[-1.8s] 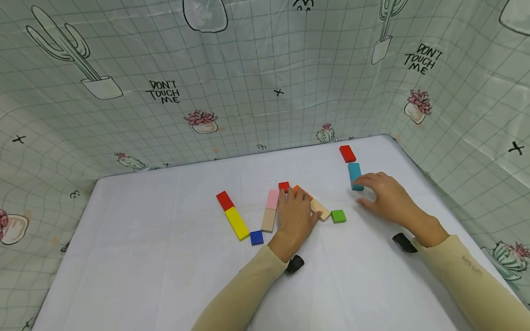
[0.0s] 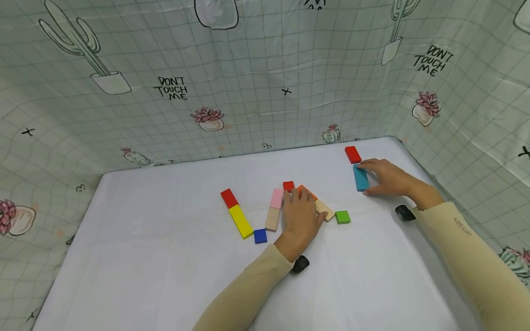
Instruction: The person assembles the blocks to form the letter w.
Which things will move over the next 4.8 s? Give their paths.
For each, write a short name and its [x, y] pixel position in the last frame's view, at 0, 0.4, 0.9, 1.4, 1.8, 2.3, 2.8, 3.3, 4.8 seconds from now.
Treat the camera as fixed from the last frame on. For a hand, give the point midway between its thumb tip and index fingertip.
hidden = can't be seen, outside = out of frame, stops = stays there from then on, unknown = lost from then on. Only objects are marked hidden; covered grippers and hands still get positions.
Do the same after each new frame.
teal rectangular block: [361, 178] [360, 183] [356, 193] [355, 198] stops
right hand: [360, 180] [357, 183] [354, 193] [353, 199] [353, 201] [353, 201] [360, 180] [359, 163] [352, 158]

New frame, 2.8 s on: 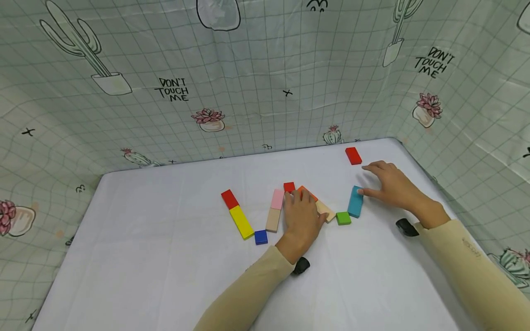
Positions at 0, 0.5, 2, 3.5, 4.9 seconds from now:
red rectangular block: [354, 155] [354, 155] [353, 157] [361, 178] [361, 180]
right hand: [361, 181] [360, 164] [353, 159] [362, 178] [361, 178]

